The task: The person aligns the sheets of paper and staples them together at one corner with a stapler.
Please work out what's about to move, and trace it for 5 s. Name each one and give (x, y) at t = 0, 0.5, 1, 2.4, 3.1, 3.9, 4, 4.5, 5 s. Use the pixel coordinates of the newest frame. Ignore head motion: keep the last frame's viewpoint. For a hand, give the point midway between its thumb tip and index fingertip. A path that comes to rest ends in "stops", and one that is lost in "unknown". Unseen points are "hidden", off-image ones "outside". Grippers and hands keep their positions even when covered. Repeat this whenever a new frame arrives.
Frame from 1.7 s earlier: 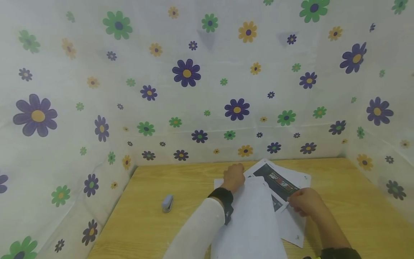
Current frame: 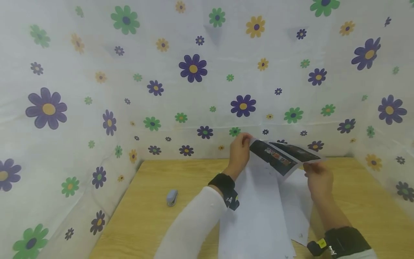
printed sheet with two dark pictures: (282, 156) (284, 140) (276, 139) (263, 180) (264, 192) (261, 202) (260, 203) (256, 208) (254, 211)
left hand: (241, 137) (238, 128) (224, 135) (210, 164) (220, 175) (218, 187) (218, 189) (216, 196) (215, 200)
right hand: (293, 158) (299, 141) (299, 132) (292, 154) (278, 164) (274, 177) (273, 178) (270, 185) (268, 189)

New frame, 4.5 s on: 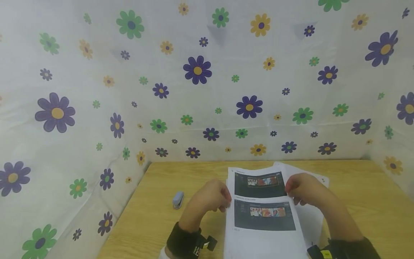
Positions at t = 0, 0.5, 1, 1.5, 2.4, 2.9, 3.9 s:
left hand: (221, 199) (220, 203) stops
right hand: (277, 189) (276, 193) (274, 196) (274, 198) (275, 196) (271, 194) (273, 193)

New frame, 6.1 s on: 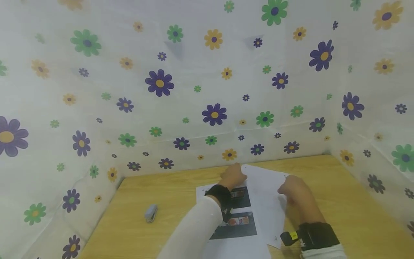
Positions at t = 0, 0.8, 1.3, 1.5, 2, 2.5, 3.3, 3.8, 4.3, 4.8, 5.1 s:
blank white sheet: (265, 201) (266, 201) (270, 190) (272, 186) (273, 176) (277, 165) (286, 149) (266, 156) (245, 173) (228, 189) (222, 197)
left hand: (234, 171) (235, 170) (234, 162) (235, 165) (240, 164) (239, 155) (241, 139) (224, 142) (204, 158) (188, 177) (183, 183)
right hand: (272, 185) (270, 185) (275, 169) (275, 164) (280, 156) (289, 157) (304, 142) (285, 147) (264, 156) (248, 171) (244, 178)

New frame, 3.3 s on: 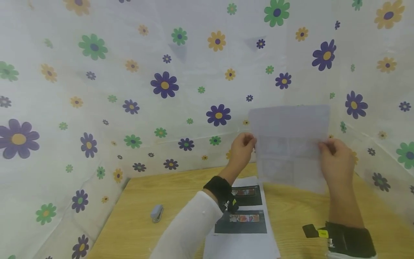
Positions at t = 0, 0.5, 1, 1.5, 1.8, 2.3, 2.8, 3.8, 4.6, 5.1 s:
blank white sheet: (290, 148) (271, 155) (252, 171) (236, 188) (232, 195) (232, 201) (233, 203) (233, 209) (235, 215) (236, 218)
left hand: (245, 139) (228, 142) (209, 158) (194, 176) (189, 183) (189, 187) (191, 190) (194, 197) (197, 203) (199, 205)
right hand: (308, 141) (289, 146) (269, 155) (253, 170) (248, 177) (249, 182) (251, 186) (252, 195) (250, 199) (252, 202)

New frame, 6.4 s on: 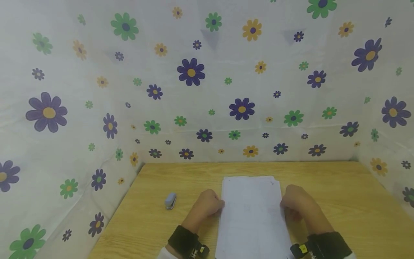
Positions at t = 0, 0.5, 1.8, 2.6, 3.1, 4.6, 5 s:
stack of white paper: hidden hidden (253, 212) (244, 170) (242, 169) (244, 165) (247, 157)
left hand: (214, 201) (215, 197) (218, 199) (207, 161) (206, 162) (208, 165) (207, 160)
right hand: (274, 199) (270, 199) (267, 195) (263, 158) (260, 160) (261, 162) (265, 153)

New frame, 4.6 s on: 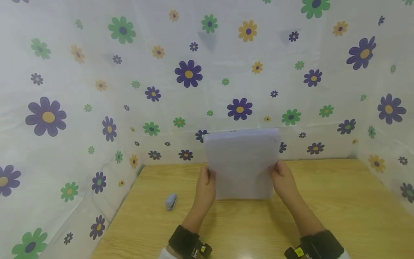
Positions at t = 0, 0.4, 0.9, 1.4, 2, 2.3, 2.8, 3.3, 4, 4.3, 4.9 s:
stack of white paper: (243, 165) (245, 156) (243, 165) (243, 166) (243, 169) (245, 180) (248, 199) (248, 203) stops
left hand: (207, 165) (206, 161) (209, 168) (209, 169) (209, 170) (209, 176) (213, 194) (211, 199) (200, 191) (170, 184) (174, 199)
right hand: (259, 161) (263, 152) (259, 161) (258, 161) (260, 163) (259, 171) (261, 187) (263, 194) stops

